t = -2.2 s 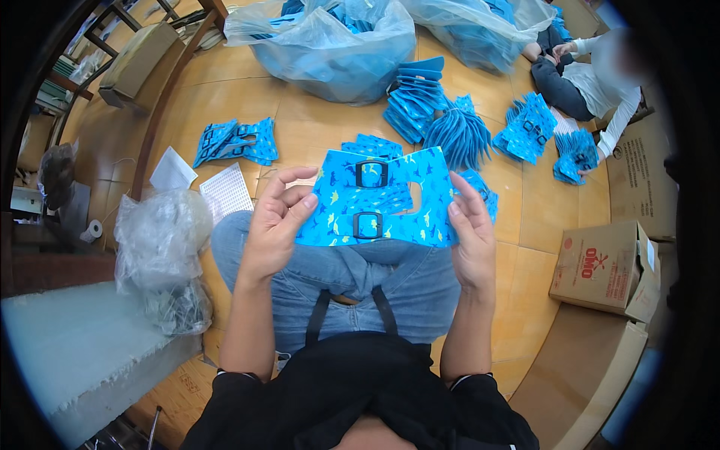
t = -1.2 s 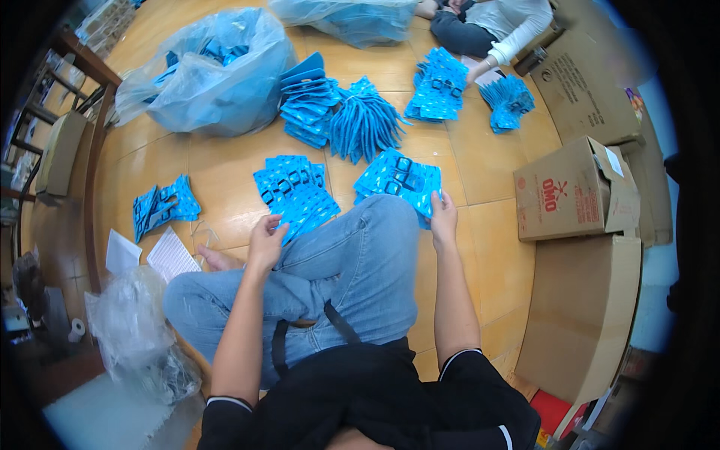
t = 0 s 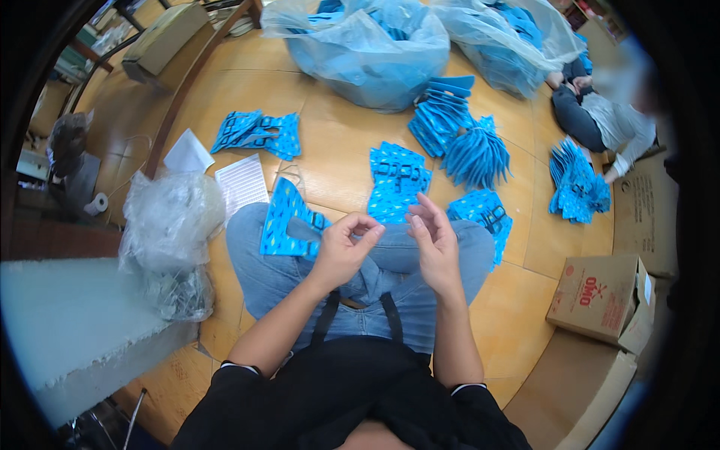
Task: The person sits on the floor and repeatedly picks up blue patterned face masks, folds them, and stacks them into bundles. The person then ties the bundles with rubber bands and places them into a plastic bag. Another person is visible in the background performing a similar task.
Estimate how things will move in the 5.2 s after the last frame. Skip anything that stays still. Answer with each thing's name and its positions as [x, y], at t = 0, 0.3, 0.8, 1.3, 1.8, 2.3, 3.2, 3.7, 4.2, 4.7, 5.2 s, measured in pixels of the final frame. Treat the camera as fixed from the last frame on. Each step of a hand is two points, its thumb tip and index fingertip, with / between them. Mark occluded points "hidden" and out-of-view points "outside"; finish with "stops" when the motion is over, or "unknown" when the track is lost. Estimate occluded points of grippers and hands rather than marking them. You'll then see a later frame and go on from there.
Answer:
blue patterned fabric piece with buckles: [290, 225] [296, 218] [397, 248] [404, 220] [398, 239] [401, 231] [416, 215] [412, 219] [412, 191] [446, 197] [483, 219]
left hand: [383, 233]/[379, 227] [322, 244]/[320, 228] [375, 255]/[389, 232] [346, 209]/[357, 195] [342, 198]/[343, 213] [349, 194]/[359, 202] [349, 204]/[354, 194] [351, 208]/[354, 195] [337, 201]/[355, 176] [362, 197]/[364, 176] [552, 330]/[590, 355]
right hand: [413, 219]/[416, 197] [387, 236]/[389, 218] [423, 233]/[403, 227] [485, 217]/[455, 195] [439, 233]/[428, 238] [447, 213]/[427, 218] [461, 227]/[458, 215] [466, 217]/[463, 198] [469, 215]/[457, 195] [495, 213]/[500, 193] [505, 240]/[510, 235]

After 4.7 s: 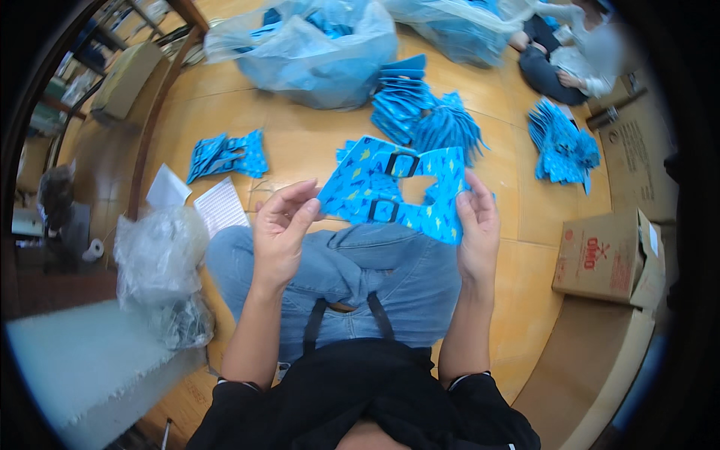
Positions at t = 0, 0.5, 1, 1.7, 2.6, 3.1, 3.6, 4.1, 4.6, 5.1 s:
blue patterned fabric piece with buckles: [396, 189] [465, 198] stops
blue patterned fabric piece with buckles: hidden [392, 175] [392, 175] [347, 181] [298, 242] [314, 247] [284, 264] [287, 236] [300, 234] [301, 192]
left hand: [312, 206]/[312, 184] [509, 335]/[552, 375] [529, 337]/[546, 342] [429, 360]/[489, 397] [290, 197]/[290, 190] [292, 199]/[296, 194] [279, 199]/[292, 206] [294, 212]/[291, 204] [294, 207]/[291, 186] [262, 192]/[287, 179]
right hand: [462, 194]/[467, 171] [492, 216]/[497, 209] [474, 201]/[485, 191] [369, 183]/[381, 172] [418, 212]/[411, 181] [397, 205]/[386, 194] [413, 189]/[405, 201] [425, 206]/[424, 204] [424, 201]/[420, 182] [444, 194]/[407, 190]

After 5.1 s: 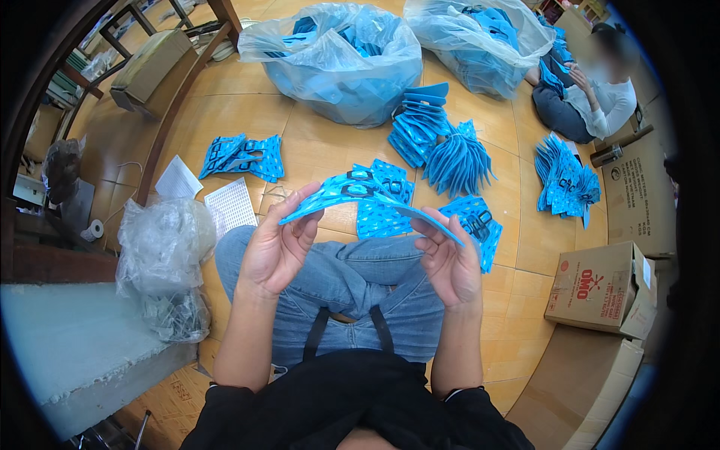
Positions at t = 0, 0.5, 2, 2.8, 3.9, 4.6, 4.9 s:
blue patterned fabric piece with buckles: [369, 196] [470, 190] [491, 235] stops
blue patterned fabric piece with buckles: hidden hidden [350, 185] [376, 222] [388, 197] [374, 184] [379, 200]
blue patterned fabric piece with buckles: hidden hidden [375, 160] [378, 177] hidden hidden hidden
left hand: [290, 195]/[314, 186] [311, 205]/[323, 195] [366, 237]/[365, 226] [324, 175]/[316, 160] [319, 178]/[325, 170] [305, 164]/[314, 171] [318, 182]/[325, 181]
right hand: [459, 216]/[424, 210] [496, 231]/[502, 214] [386, 220]/[404, 196] [450, 214]/[443, 188] [470, 195]/[449, 171] [442, 170]/[434, 174] [443, 184]/[435, 183]

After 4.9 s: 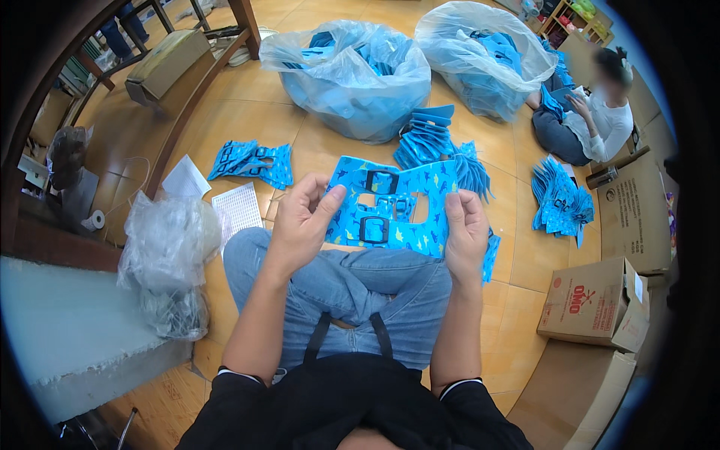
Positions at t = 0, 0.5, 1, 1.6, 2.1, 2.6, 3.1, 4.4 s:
blue patterned fabric piece with buckles: [391, 207] [387, 245] [400, 230] [433, 212] [426, 224] [425, 193] [421, 198] [494, 229]
left hand: [338, 187]/[343, 187] [352, 197]/[352, 202] [345, 188]/[348, 192] [348, 208]/[353, 193] [344, 202]/[344, 178] [322, 188]/[340, 181] [330, 203]/[337, 186] [349, 227]/[341, 206]
right hand: [449, 196]/[441, 196] [425, 208]/[424, 202] [439, 209]/[434, 201] [451, 224]/[453, 215] [454, 220]/[449, 203] [469, 218]/[441, 213] [450, 225]/[457, 197] [509, 258]/[514, 249]

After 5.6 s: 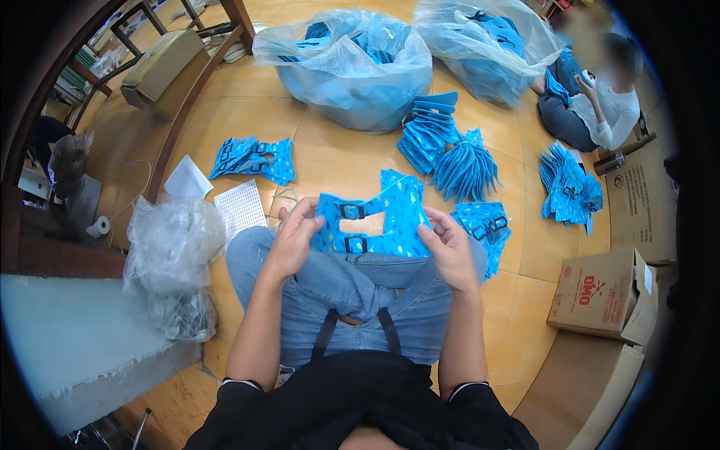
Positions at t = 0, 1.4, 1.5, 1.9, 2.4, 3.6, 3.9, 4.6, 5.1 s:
blue patterned fabric piece with buckles: [369, 225] [400, 225] [391, 217] [390, 207] [394, 207] [389, 202] [382, 191] [484, 214] [484, 235]
left hand: [321, 212]/[328, 213] [340, 212]/[344, 193] [331, 205]/[334, 187] [321, 199]/[322, 183] [326, 203]/[327, 182] [323, 202]/[326, 190] [302, 192]/[318, 178] [347, 204]/[352, 187] [374, 211]/[375, 204]
right hand: [420, 228]/[418, 209] [463, 212]/[452, 203] [460, 215]/[454, 198] [459, 222]/[462, 194] [465, 221]/[465, 197] [457, 225]/[455, 202] [459, 220]/[440, 211] [508, 252]/[511, 234] [494, 265]/[501, 260]

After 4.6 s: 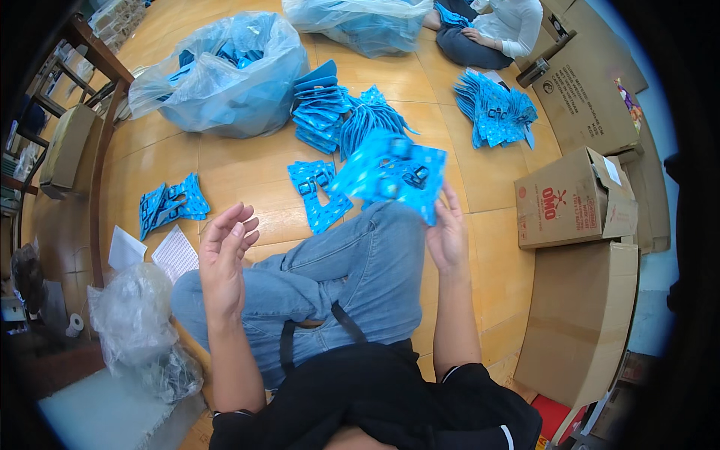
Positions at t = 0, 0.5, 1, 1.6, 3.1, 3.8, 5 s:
blue patterned fabric piece with buckles: [391, 174] [413, 190] [410, 185] stops
blue patterned fabric piece with buckles: [317, 196] [317, 196] [317, 195] [273, 210] [289, 236] [290, 242] [287, 204]
blue patterned fabric piece with buckles: hidden hidden [328, 190] [282, 193] [274, 240] stops
left hand: [239, 226]/[241, 206] [284, 214]/[285, 206] [322, 204]/[295, 190] [283, 214]/[282, 209] [208, 223]/[229, 231] [219, 234]/[234, 233] [219, 219]/[229, 211]
right hand: [439, 201]/[437, 181] [438, 215]/[445, 206] [441, 205]/[449, 192] [352, 216]/[350, 201] [347, 201]/[344, 206] [349, 213]/[337, 205] [360, 192]/[343, 188]

